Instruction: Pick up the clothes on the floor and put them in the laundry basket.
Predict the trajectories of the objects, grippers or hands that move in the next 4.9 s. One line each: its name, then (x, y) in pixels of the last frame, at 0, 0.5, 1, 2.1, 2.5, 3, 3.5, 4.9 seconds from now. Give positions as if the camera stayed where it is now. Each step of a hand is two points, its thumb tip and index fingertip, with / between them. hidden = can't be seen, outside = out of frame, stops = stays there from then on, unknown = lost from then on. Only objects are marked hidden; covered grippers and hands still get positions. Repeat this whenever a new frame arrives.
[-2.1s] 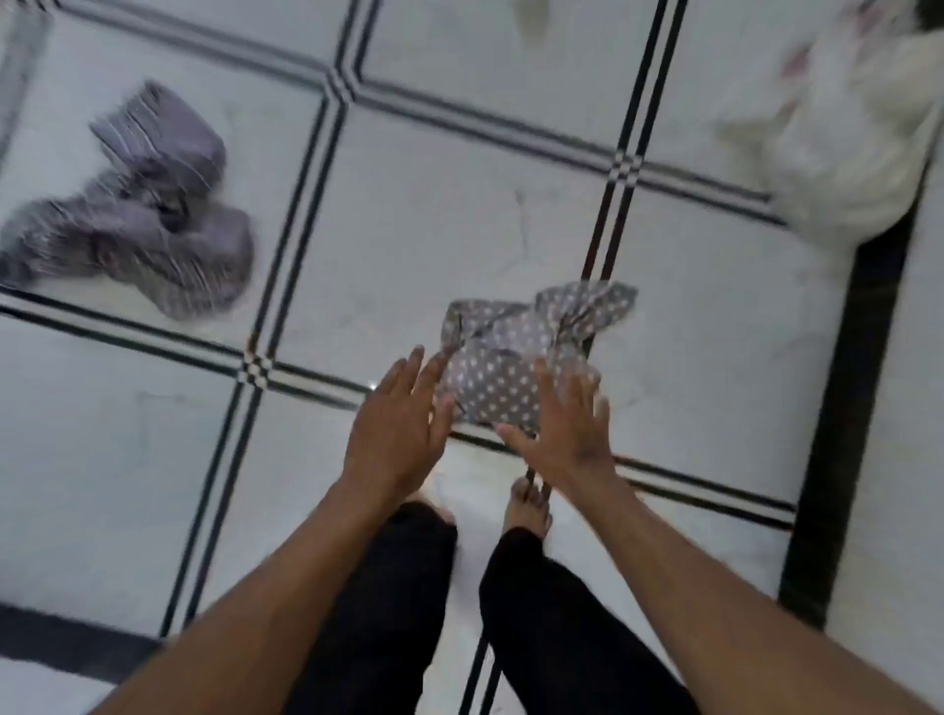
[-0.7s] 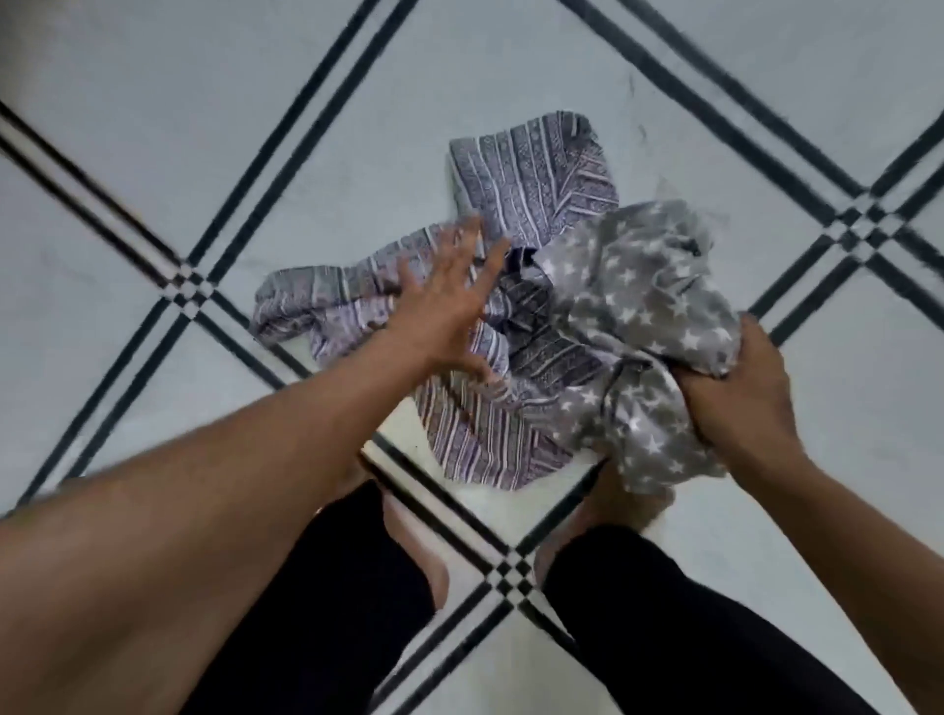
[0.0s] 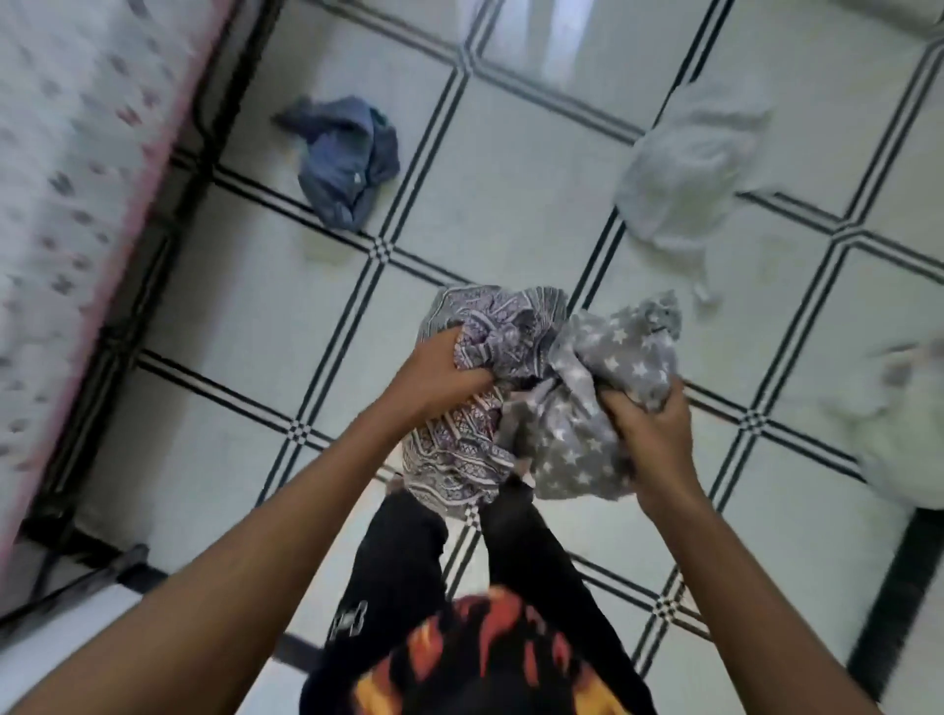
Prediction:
grey star-print cloth: (597, 398) outside outside outside outside outside outside outside
purple striped patterned cloth: (475, 383) outside outside outside outside outside outside outside
left hand: (500, 376)/(488, 338) outside outside outside outside outside outside outside
right hand: (597, 386)/(630, 358) outside outside outside outside outside outside outside

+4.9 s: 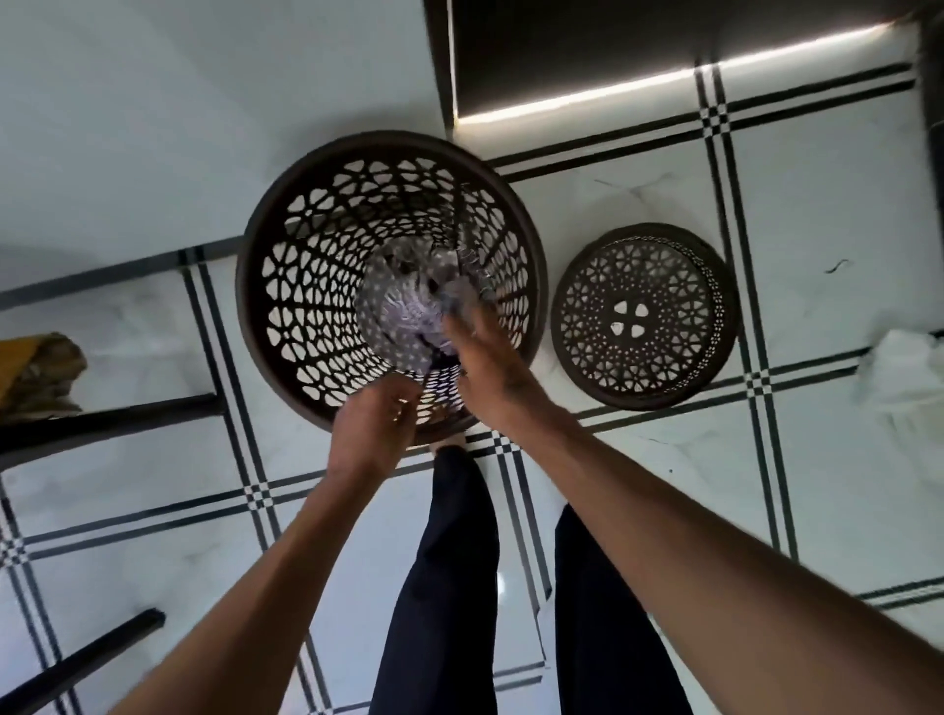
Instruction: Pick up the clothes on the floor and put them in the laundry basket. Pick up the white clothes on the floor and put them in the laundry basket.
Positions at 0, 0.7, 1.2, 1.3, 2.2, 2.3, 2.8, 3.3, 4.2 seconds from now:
small cream cloth: (906, 391) (906, 391) (906, 391) (906, 391) outside outside (700, 606) (694, 609) outside
white shirt: (584, 651) (584, 651) (584, 651) (584, 651) (584, 651) (584, 651) (584, 651) (619, 638) outside
left hand: (407, 410)/(420, 397) (897, 479)/(922, 477) outside outside outside outside (726, 648)/(743, 620) (717, 651)/(732, 624) outside
right hand: (470, 369)/(437, 303) (926, 548)/(942, 516) outside outside outside outside (641, 678)/outside (655, 677)/(654, 677) outside

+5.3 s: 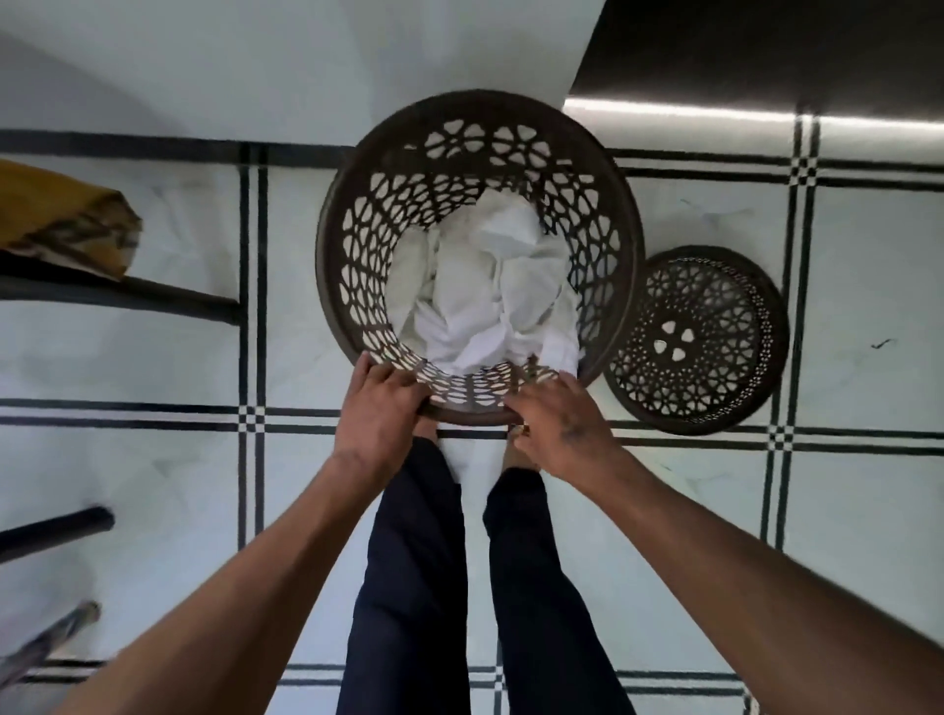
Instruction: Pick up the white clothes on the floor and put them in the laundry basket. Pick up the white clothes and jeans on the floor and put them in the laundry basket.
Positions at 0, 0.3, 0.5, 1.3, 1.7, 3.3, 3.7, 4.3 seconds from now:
brown perforated laundry basket: (481, 258) (481, 344) (484, 365) hidden hidden hidden hidden hidden
left hand: (413, 416)/(423, 403) (435, 508)/(443, 489) (430, 527)/(439, 510) unknown
right hand: (515, 437)/(507, 410) (549, 480)/(528, 475) (524, 508)/(526, 502) unknown

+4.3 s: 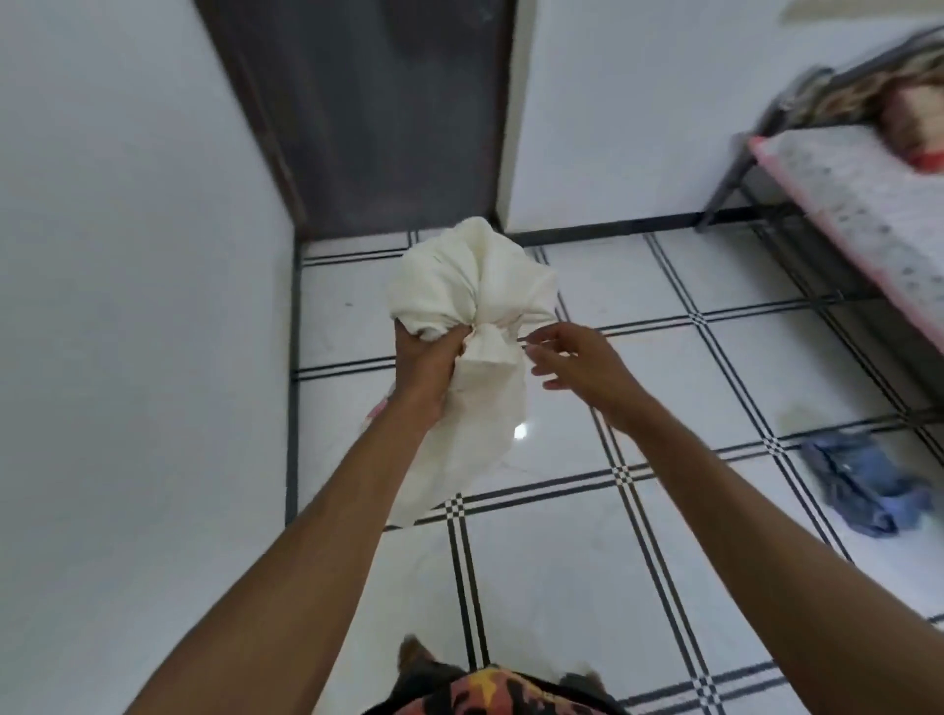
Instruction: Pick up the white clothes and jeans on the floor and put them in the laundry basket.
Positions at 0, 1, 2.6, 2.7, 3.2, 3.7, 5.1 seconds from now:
white garment with pink print: (465, 339) outside outside outside outside outside hidden
blue jeans: (864, 481) (864, 481) outside outside outside outside hidden
left hand: (480, 331)/(436, 306) outside outside outside outside outside unknown
right hand: (529, 351)/(530, 348) outside outside outside outside outside unknown

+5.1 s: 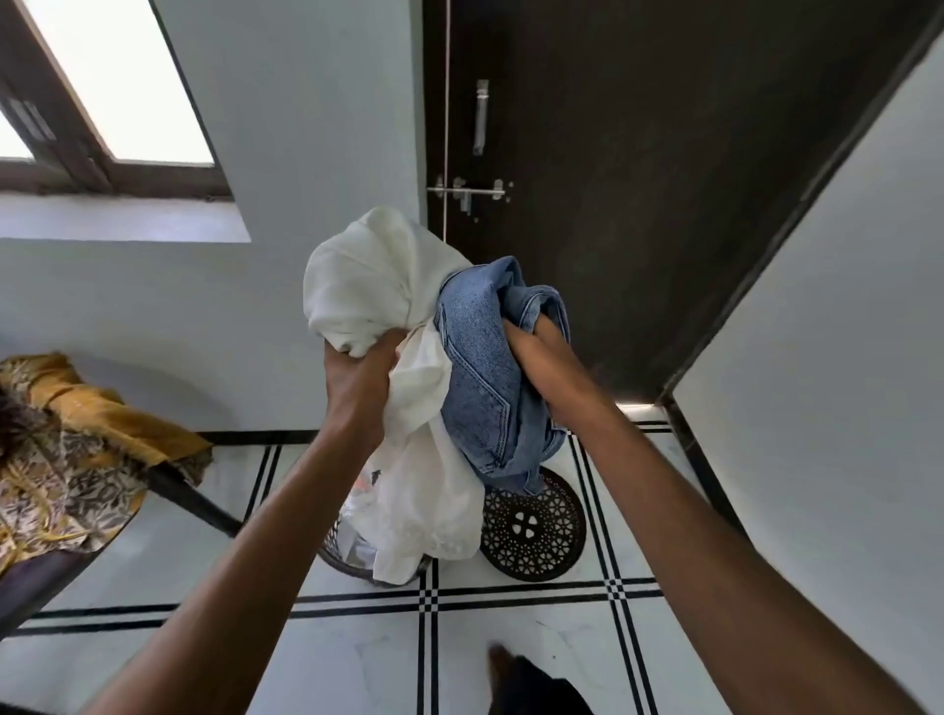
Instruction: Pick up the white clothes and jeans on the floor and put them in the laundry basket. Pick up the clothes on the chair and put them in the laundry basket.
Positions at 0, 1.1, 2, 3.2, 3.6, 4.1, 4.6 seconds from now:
brown perforated laundry basket: (361, 548) (361, 548) (394, 520) (387, 516) stops
white garment with pink print: (395, 369) (348, 483) stops
blue jeans: (499, 372) (406, 466) (402, 490) stops
yellow floral garment: (74, 450) (74, 450) (74, 450) (74, 450) (74, 450) (74, 450) (1, 437)
left hand: (407, 326)/(368, 314) (360, 474)/(350, 504) (316, 525)/(313, 515) (79, 462)/(96, 460) outside outside outside
right hand: (485, 315)/(474, 307) (384, 487)/(392, 492) (424, 494)/(444, 459) (182, 420)/(177, 428) outside outside (57, 389)/(56, 389)

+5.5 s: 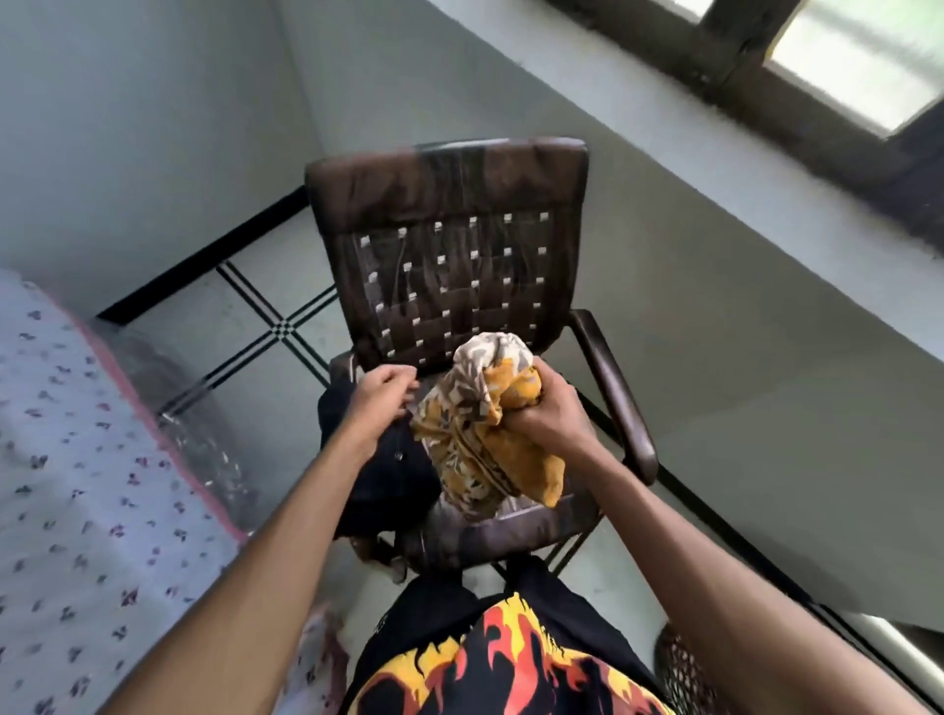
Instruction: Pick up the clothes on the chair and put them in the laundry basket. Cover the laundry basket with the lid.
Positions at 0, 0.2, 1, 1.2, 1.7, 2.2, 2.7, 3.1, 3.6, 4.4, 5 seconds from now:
yellow floral garment: (487, 420) (468, 415) (560, 430) (753, 500) outside outside outside outside outside outside hidden
dark navy trousers: (381, 464) (377, 454) (490, 467) (634, 504) outside outside (769, 700) outside outside outside hidden
left hand: (411, 371)/(422, 379) (358, 442)/(333, 442) (513, 451)/(522, 453) (696, 511)/(692, 514) outside outside outside outside outside outside outside
right hand: (497, 417)/(504, 367) (468, 423)/(475, 378) (554, 470)/(555, 409) (738, 552)/(770, 474) outside outside outside outside outside outside outside

